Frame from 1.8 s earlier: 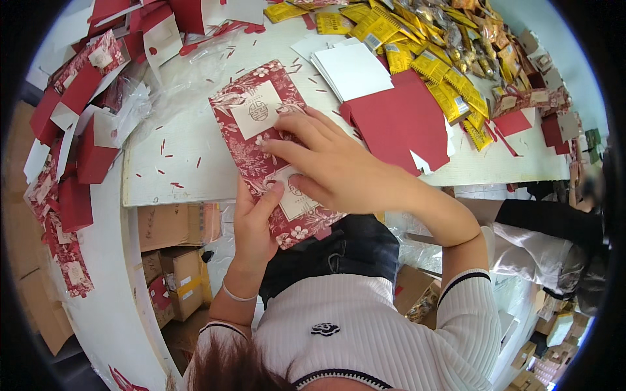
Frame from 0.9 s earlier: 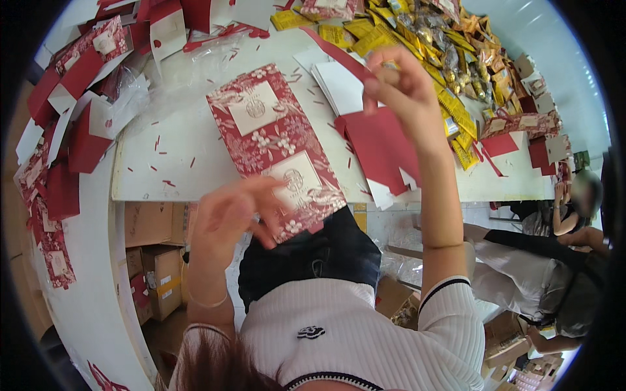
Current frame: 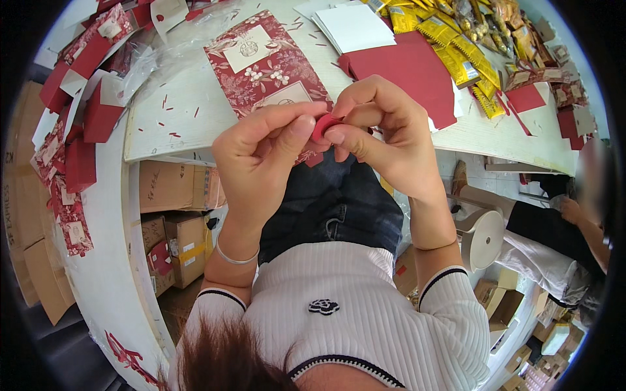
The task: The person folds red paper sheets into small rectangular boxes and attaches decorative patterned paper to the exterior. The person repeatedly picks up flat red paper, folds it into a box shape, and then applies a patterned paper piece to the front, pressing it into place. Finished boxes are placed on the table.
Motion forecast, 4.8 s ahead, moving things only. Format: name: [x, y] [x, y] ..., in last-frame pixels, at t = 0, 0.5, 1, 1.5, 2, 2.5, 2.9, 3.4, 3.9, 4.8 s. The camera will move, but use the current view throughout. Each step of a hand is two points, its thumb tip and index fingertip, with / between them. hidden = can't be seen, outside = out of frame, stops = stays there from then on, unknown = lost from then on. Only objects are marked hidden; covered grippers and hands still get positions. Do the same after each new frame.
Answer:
red floral patterned paper cover: [271, 83] [271, 83] [268, 92] [274, 97] [266, 93] [279, 93] [277, 93] [248, 109] outside [502, 12]
red paper handle strip: [326, 126] [304, 141] [294, 71] [289, 75] [284, 80] [280, 84] [289, 54] [260, 53] hidden hidden
red and white paper box blank: [403, 73] [403, 73] [403, 73] [403, 73] [403, 73] [403, 73] [403, 73] [403, 73] [403, 73] [395, 59]
left hand: [310, 121]/[313, 102] [281, 139]/[265, 123] [269, 111]/[273, 101] [247, 121]/[257, 105] [232, 109]/[243, 97] [242, 107]/[261, 102] [261, 94]/[277, 89] [209, 111]/[185, 96] [169, 96]/[165, 59] [342, 123]/[299, 59]
right hand: [334, 130]/[337, 117] [323, 138]/[321, 123] [285, 73]/[277, 68] [291, 85]/[277, 78] [265, 93]/[267, 82] [276, 90]/[273, 76] [283, 70]/[273, 54] [251, 56]/[243, 49] outside outside/[384, 20]

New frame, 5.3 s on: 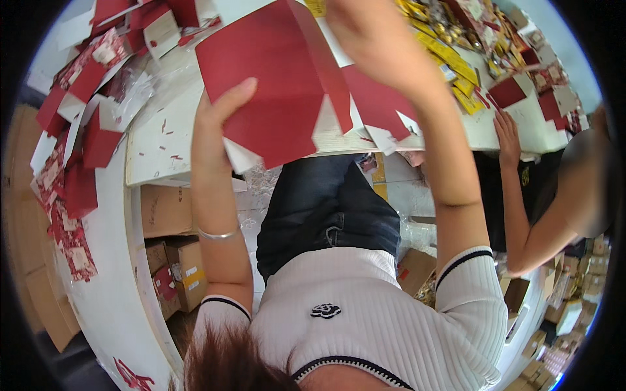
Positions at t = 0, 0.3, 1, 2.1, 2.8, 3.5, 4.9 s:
red and white paper box blank: [274, 86] [274, 92] [279, 61] [268, 75] [265, 59] hidden hidden
red floral patterned paper cover: hidden hidden hidden hidden hidden [273, 119] [263, 92]
left hand: [251, 78]/[252, 59] [214, 70]/[245, 64] [229, 79]/[202, 29] [249, 92]/[226, 52] [172, 180]/[189, 130] [259, 150]/[250, 115] [274, 118]/[258, 87]
right hand: outside [321, 119]/[285, 62] [310, 67]/[321, 2] [296, 71]/[298, 32] [284, 102]/[304, 13] [294, 127]/[274, 108] [286, 46]/[270, 16]

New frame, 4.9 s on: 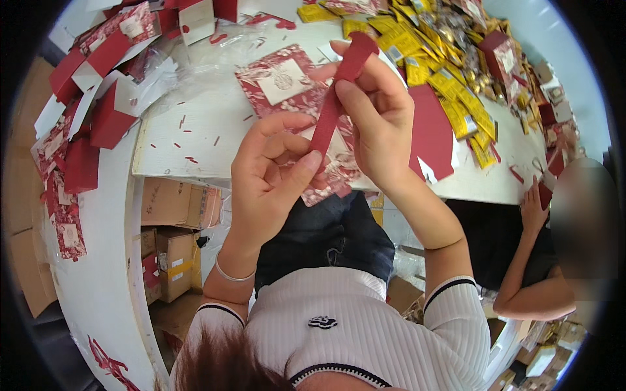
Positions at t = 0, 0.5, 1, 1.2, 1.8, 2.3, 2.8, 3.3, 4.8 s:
red floral patterned paper cover: [298, 117] [298, 117] [298, 117] [298, 117] [298, 122] [315, 178] [318, 178] [326, 173] [323, 166]
red paper handle strip: [335, 101] [349, 172] [368, 169] hidden hidden hidden hidden hidden [313, 144]
left hand: [314, 156]/[303, 119] [333, 163]/[329, 143] [333, 174]/[332, 157] [306, 174]/[305, 163] [267, 144]/[268, 129] [307, 203]/[303, 173] [317, 202]/[314, 172] [270, 179]/[306, 158] [287, 164]/[314, 161]
right hand: [343, 86]/[334, 48] [365, 177]/[363, 160] [360, 175]/[368, 141] [341, 191]/[339, 173] [338, 157]/[342, 151] [343, 164]/[340, 156] [333, 168]/[330, 162] [336, 163]/[330, 156] [326, 149]/[319, 129]

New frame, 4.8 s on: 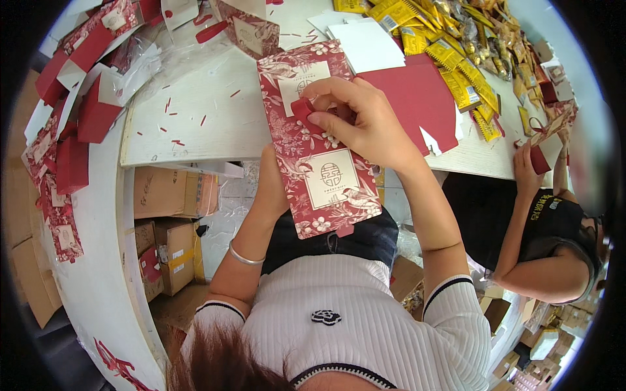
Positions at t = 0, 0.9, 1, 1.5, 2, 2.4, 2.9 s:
red floral patterned paper cover: [317, 137] [497, 23] [511, 17] stops
red and white paper box blank: [413, 100] [413, 100] [413, 100] [410, 98] [420, 89] [343, 110] [392, 92]
left hand: [279, 139]/[308, 134] [149, 190]/[166, 125] [123, 255]/[168, 216] unknown
right hand: [319, 118]/[310, 96] [490, 20]/[478, 12] [452, 30]/[445, 28] [378, 70]/[387, 68] [405, 17]/[421, 43] [401, 36]/[394, 4] [380, 150]/[423, 52]

